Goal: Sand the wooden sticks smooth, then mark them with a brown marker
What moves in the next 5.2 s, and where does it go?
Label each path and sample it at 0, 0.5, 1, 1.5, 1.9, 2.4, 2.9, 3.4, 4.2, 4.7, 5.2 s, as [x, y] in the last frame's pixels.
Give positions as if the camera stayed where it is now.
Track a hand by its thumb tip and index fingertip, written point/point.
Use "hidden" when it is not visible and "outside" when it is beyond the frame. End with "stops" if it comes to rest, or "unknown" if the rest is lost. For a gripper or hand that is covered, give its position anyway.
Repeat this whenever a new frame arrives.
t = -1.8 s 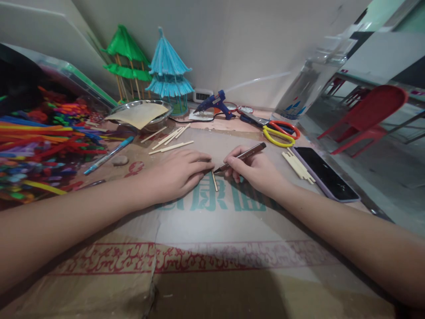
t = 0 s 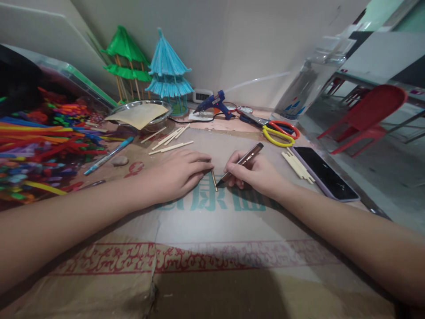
right hand: [223, 168]/[229, 172] [223, 158]/[227, 164] [222, 172]/[229, 175] [223, 172]/[230, 175] [224, 167]/[229, 170] [223, 158]/[229, 164] [224, 165]/[229, 170] [224, 162]/[228, 167] [225, 159]/[229, 165] [224, 167]/[228, 171] [223, 172]/[229, 175]

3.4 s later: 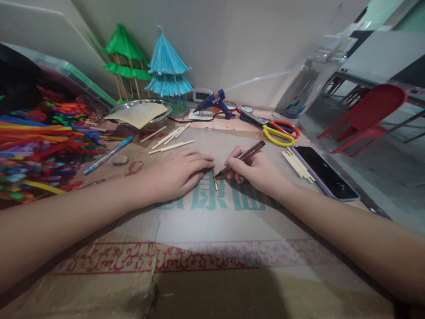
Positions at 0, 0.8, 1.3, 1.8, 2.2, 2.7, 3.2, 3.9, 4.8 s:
right hand: [224, 161]/[228, 166] [225, 158]/[229, 164] [224, 166]/[228, 170] [223, 172]/[229, 175] [224, 167]/[230, 170] [224, 168]/[230, 171] [225, 163]/[229, 168] [224, 167]/[228, 171] [224, 170]/[230, 173]

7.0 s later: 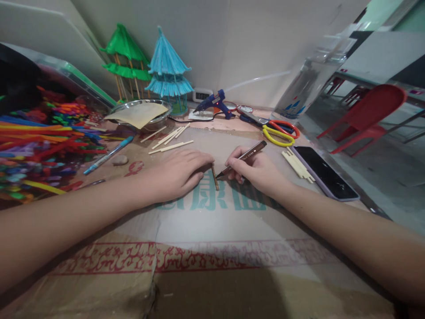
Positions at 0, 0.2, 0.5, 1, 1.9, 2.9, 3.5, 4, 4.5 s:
brown marker: [242, 159] [241, 157] [240, 158] [248, 151] [245, 154] [244, 152] [236, 161] [235, 163] [246, 154]
wooden stick: [215, 178] [213, 178] [213, 178] [210, 169] [213, 155] [215, 140] stops
wooden stick: [177, 145] [177, 145] [177, 145] [177, 145] [181, 144] [207, 181] [210, 191] [212, 194] [214, 193]
left hand: [203, 173]/[214, 165] [202, 173]/[212, 163] [203, 173]/[212, 165] [211, 194]/[218, 190] [178, 145]/[175, 150] [206, 175]/[210, 170] [213, 192]/[215, 187] [214, 195]/[209, 191] [215, 201]/[210, 171]
right hand: [225, 161]/[229, 166] [224, 158]/[229, 163] [222, 161]/[226, 165] [233, 148]/[235, 156] [235, 154]/[224, 152] [231, 151]/[227, 150] [225, 165]/[218, 158] [225, 169]/[216, 161] [234, 149]/[224, 153]

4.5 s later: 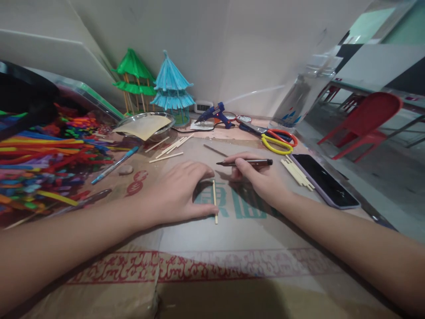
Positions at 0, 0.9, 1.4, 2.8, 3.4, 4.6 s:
left hand: [216, 210]/[211, 180] [210, 185]/[216, 178] [210, 199]/[217, 187] [222, 129]/[218, 123] [212, 180]/[207, 179] [208, 207]/[219, 202]
right hand: [234, 159]/[224, 163] [235, 154]/[227, 159] [236, 151]/[228, 157] [237, 149]/[230, 155] [237, 151]/[230, 158] [227, 163]/[233, 168]

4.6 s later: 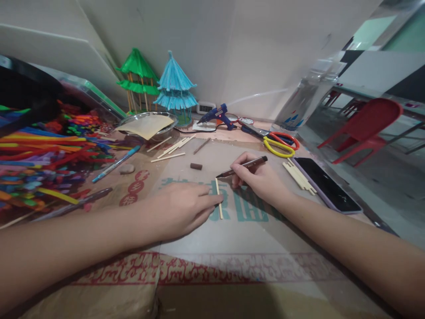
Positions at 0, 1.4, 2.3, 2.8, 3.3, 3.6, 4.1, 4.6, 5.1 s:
brown marker: [242, 167] [240, 166] [241, 167] [241, 171] [240, 172] [240, 171] [240, 176] [241, 180] [240, 183]
left hand: [210, 208]/[221, 204] [211, 202]/[215, 195] [211, 202]/[215, 196] [211, 202]/[215, 196] [208, 190]/[215, 182] stops
right hand: [230, 165]/[235, 170] [230, 164]/[233, 167] [231, 163]/[234, 167] [229, 171]/[233, 175] [229, 172]/[233, 175] [229, 170]/[233, 174] [228, 177]/[233, 179] [227, 182]/[234, 183] [226, 185]/[232, 187]

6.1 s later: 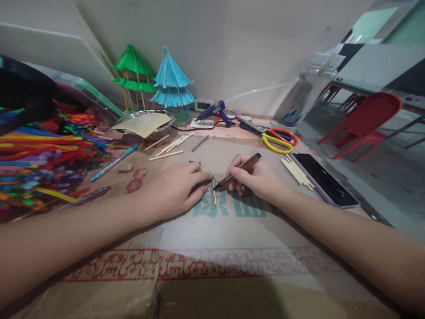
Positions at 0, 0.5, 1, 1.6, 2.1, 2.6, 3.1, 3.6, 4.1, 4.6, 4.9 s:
brown marker: [238, 171] [238, 166] [238, 174] [237, 173] [237, 172] [237, 179] [236, 180] [237, 170] [237, 175] [237, 171] [237, 177]
right hand: [226, 170]/[231, 174] [227, 165]/[231, 169] [226, 174]/[231, 177] [226, 172]/[230, 176] [225, 171]/[230, 175] [223, 179]/[230, 183] [223, 180]/[230, 183] [225, 168]/[230, 173] [223, 175]/[230, 179] [225, 170]/[230, 175] [223, 178]/[230, 182]

